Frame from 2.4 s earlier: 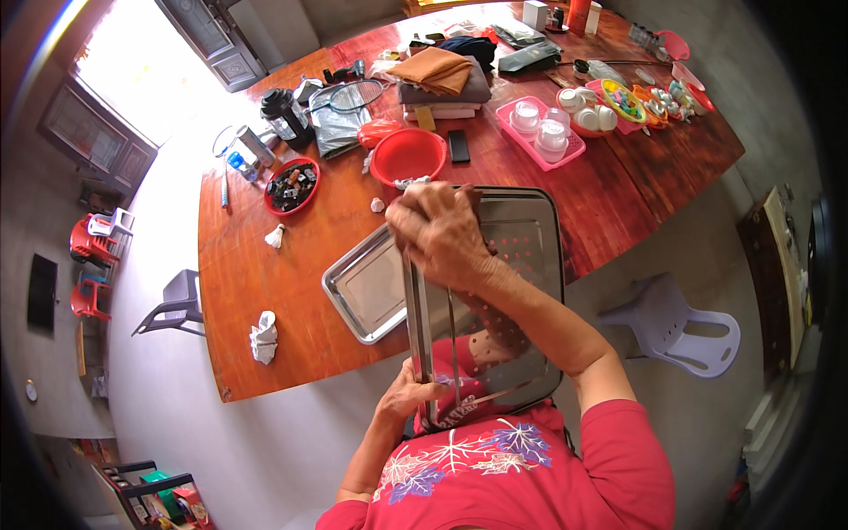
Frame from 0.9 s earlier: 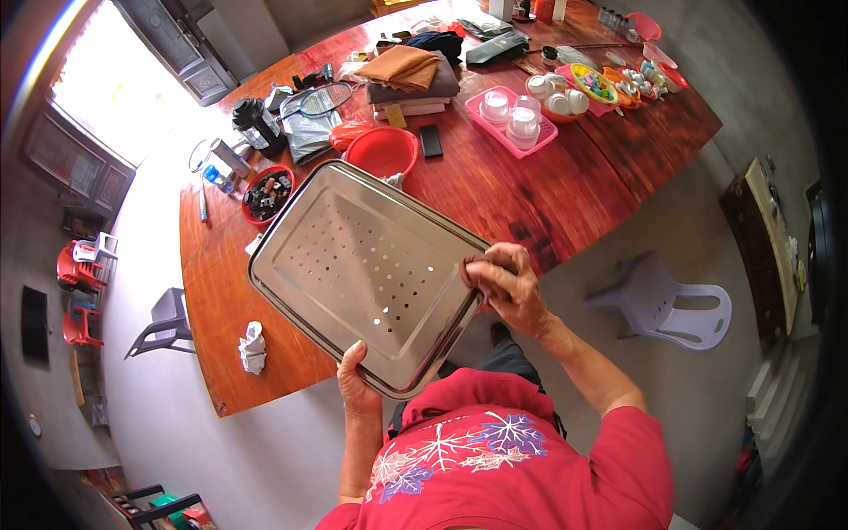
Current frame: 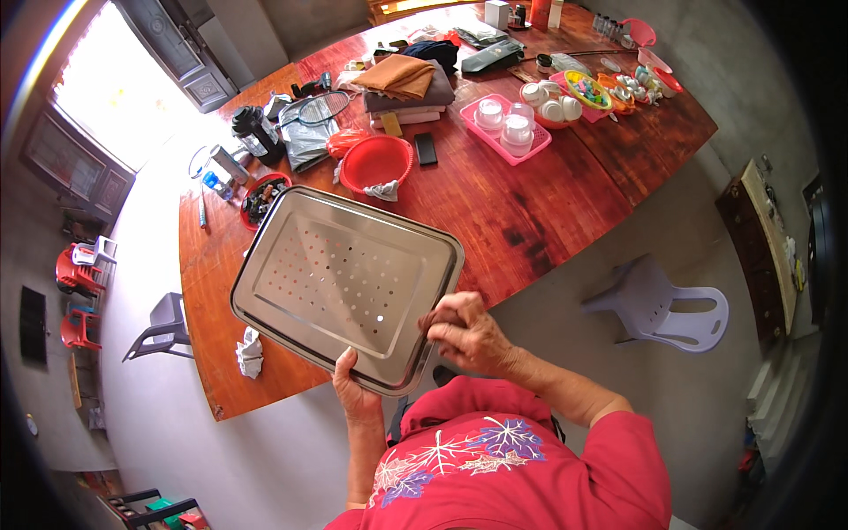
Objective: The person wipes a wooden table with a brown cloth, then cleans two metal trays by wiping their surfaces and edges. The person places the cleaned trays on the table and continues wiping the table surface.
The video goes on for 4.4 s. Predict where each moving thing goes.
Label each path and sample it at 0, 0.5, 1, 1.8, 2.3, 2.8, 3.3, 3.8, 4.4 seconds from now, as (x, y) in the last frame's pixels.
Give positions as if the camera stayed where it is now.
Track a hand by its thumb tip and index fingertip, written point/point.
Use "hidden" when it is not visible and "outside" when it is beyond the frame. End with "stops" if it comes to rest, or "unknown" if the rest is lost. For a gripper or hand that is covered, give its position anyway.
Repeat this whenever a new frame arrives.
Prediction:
perforated metal tray: (347, 286) (377, 289) (406, 300) (448, 310) (371, 295) (360, 319) (412, 322) (442, 274) (402, 182)
brown cloth: (439, 322) (456, 254) (432, 201) (422, 239) (436, 345) (443, 314) (517, 295) (543, 300) (530, 268)
left hand: (348, 353)/(351, 332) (379, 377)/(365, 348) (407, 387)/(398, 370) (427, 369)/(431, 360) (340, 341)/(361, 325) (317, 341)/(333, 312) (348, 360)/(354, 363) (375, 328)/(377, 332) (382, 240)/(383, 242)
right hand: (445, 342)/(434, 333) (467, 252)/(453, 238) (430, 200)/(422, 174) (371, 290)/(355, 266) (428, 398)/(405, 387) (443, 312)/(438, 297) (496, 283)/(500, 290) (522, 273)/(522, 283) (525, 265)/(525, 274)

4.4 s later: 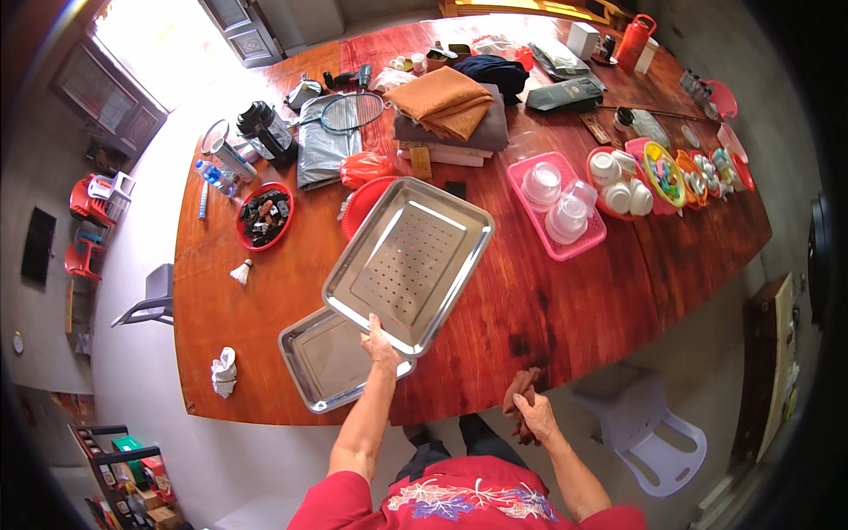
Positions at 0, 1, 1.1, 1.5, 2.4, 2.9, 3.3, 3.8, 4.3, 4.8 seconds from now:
perforated metal tray: (408, 265) (382, 225) stops
deep solid metal tray: (337, 356) (337, 356) (337, 356) (350, 350) (368, 408) (404, 436) (393, 450) (400, 459) (380, 463) (389, 456)
brown cloth: (521, 400) (523, 391) (516, 392) (498, 410) (406, 379) (368, 424) (431, 376) (379, 448) (479, 409) (371, 477)
left hand: (374, 314)/(375, 315) (330, 275)/(332, 278) (316, 291)/(306, 297) (309, 379)/(295, 379) (332, 442)/(338, 441) (337, 448)/(351, 440) (339, 458)/(342, 450) (336, 453)/(338, 442) (331, 465)/(331, 457) (327, 459)/(333, 453)
right hand: (516, 397)/(513, 401) (519, 388)/(516, 393) (513, 391)/(512, 395) (493, 407)/(494, 412) (406, 376)/(418, 359) (346, 451)/(341, 438) (428, 394)/(429, 373) (365, 468)/(361, 449) (477, 437)/(487, 425) (356, 508)/(360, 497)

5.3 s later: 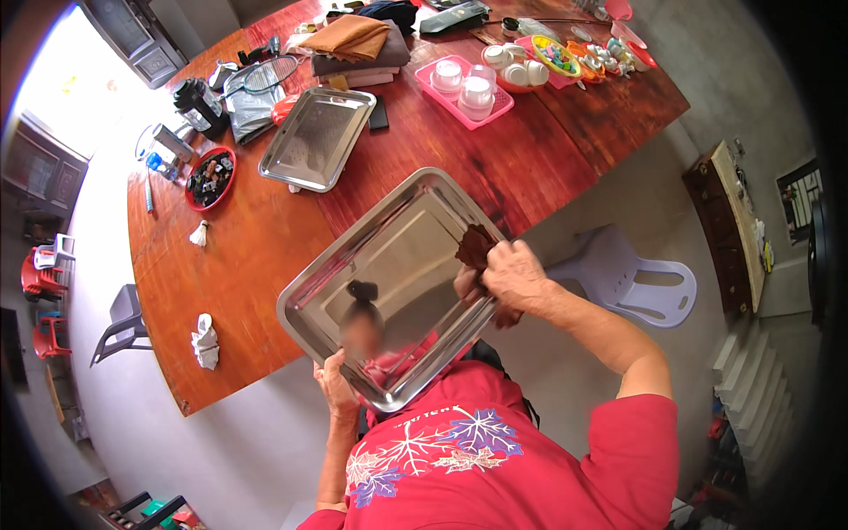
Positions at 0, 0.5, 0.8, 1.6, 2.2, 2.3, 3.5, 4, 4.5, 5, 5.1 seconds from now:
deep solid metal tray: (395, 288) (404, 283) (405, 293) (427, 288) (417, 305) (418, 305) (427, 299) (410, 306) (410, 299) (394, 295) (378, 289)
brown cloth: (480, 258) (450, 204) (458, 225) (345, 261) (452, 202) (460, 198) (450, 247) (463, 315) (352, 305) (366, 353) (378, 363)
left hand: (338, 355)/(344, 349) (345, 354)/(348, 347) (341, 350)/(345, 342) (353, 342)/(352, 325) (358, 346)/(356, 330) (358, 346)/(356, 329) (359, 346)/(356, 331) (348, 352)/(342, 343) (332, 337)/(336, 325) (313, 339)/(323, 327) (318, 342)/(321, 335)
right hand: (488, 285)/(491, 278) (452, 182)/(439, 153) (475, 210)/(475, 178) (285, 305)/(278, 288) (470, 190)/(474, 178) (476, 193)/(481, 177) (424, 268)/(420, 245) (459, 332)/(454, 313) (343, 332)/(334, 314) (352, 375)/(344, 359) (382, 392)/(379, 383)

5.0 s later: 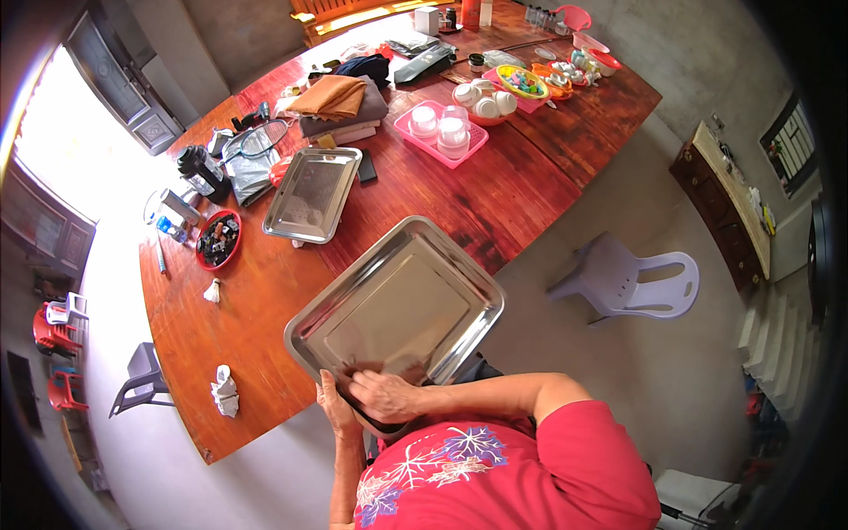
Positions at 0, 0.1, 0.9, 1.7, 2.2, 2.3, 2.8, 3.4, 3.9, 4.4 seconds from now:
deep solid metal tray: (395, 325) (379, 321) (372, 328) (401, 263) (360, 299) (356, 307) (341, 348) (328, 385) (317, 382) (318, 374)
brown cloth: (375, 382) (387, 390) (470, 315) (469, 240) (418, 274) (402, 282) (337, 360) (283, 335) (271, 313) (291, 301)
left hand: (323, 371)/(333, 360) (328, 373)/(331, 368) (329, 397)/(331, 389) (322, 361)/(302, 353) (320, 316)/(314, 332) (310, 316)/(307, 333) (341, 312)/(348, 324) (302, 328)/(322, 327) (285, 312)/(303, 314) (300, 297)/(317, 299)
right hand: (364, 403)/(355, 389) (393, 417)/(390, 409) (457, 291)/(457, 297) (458, 257)/(455, 249) (422, 306)/(420, 271) (409, 317)/(404, 280) (355, 403)/(328, 362) (306, 381)/(281, 340) (302, 361)/(281, 325) (303, 349)/(283, 316)

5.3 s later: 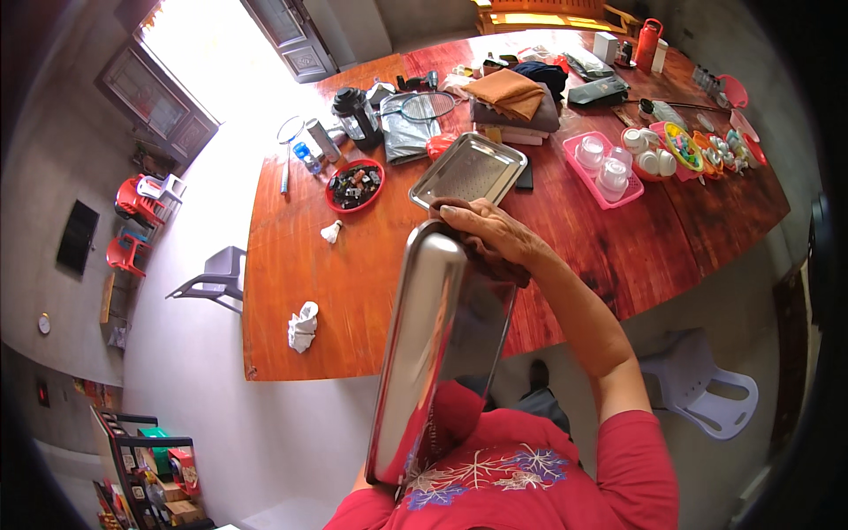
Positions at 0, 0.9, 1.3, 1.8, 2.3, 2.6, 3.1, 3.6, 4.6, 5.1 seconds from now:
deep solid metal tray: (441, 351) (454, 334) (462, 341) (467, 333) (481, 337) (492, 330) (454, 325) (431, 312) (421, 322) (413, 304)
brown cloth: (480, 245) (454, 276) (457, 250) (480, 251) (548, 281) (454, 311) (532, 241) (526, 288) (484, 265) (442, 361)
left hand: (418, 357)/(445, 343) (399, 354)/(405, 380) (392, 348)/(413, 369) (368, 374)/(408, 368) (415, 398)/(427, 374) (459, 399)/(442, 361) (410, 413)/(380, 366) (343, 361)/(343, 342) (330, 370)/(355, 352) (431, 360)/(421, 362)
right hand: (445, 211)/(441, 234) (449, 265)/(459, 241) (437, 272)/(452, 252) (482, 234)/(480, 225) (532, 231)/(515, 235) (434, 308)/(442, 294) (534, 189)/(525, 187) (529, 256)/(520, 253) (484, 250)/(488, 251) (435, 333)/(435, 335)

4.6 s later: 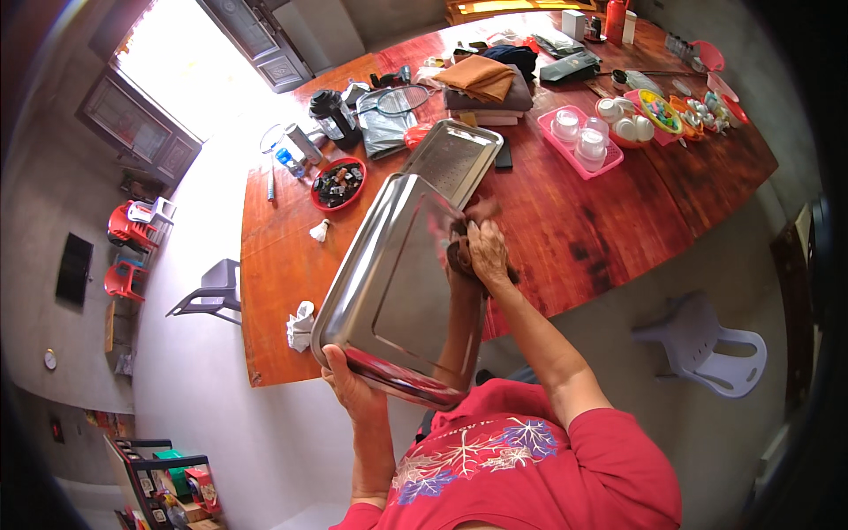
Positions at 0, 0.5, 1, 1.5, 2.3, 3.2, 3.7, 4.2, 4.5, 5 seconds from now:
deep solid metal tray: (400, 291) (396, 281) (436, 283) (454, 199) (444, 167) stops
brown cloth: (466, 241) (434, 339) (504, 335) (497, 278) (538, 273) (545, 282) (537, 275) (445, 282) (440, 290) (407, 311)
crumpled white cloth: (299, 326) (299, 326) (299, 326) (299, 326) (299, 326) (299, 326) (299, 326) (299, 326) (302, 322) (328, 310)
left hand: (319, 350)/(343, 332) (420, 335)/(410, 338) (469, 365)/(461, 360) (434, 250)/(421, 257) (423, 212)/(421, 215) (429, 214)/(422, 224) (427, 209)/(409, 220) (350, 334)/(328, 325) (321, 340)/(308, 328) (331, 328)/(333, 322)
right hand: (465, 227)/(469, 228) (423, 311)/(424, 314) (479, 295)/(487, 306) (491, 242)/(491, 243) (531, 257)/(533, 259) (541, 267)/(544, 269) (538, 265)/(533, 260) (445, 281)/(446, 275) (432, 307)/(433, 291) (406, 326)/(401, 312)

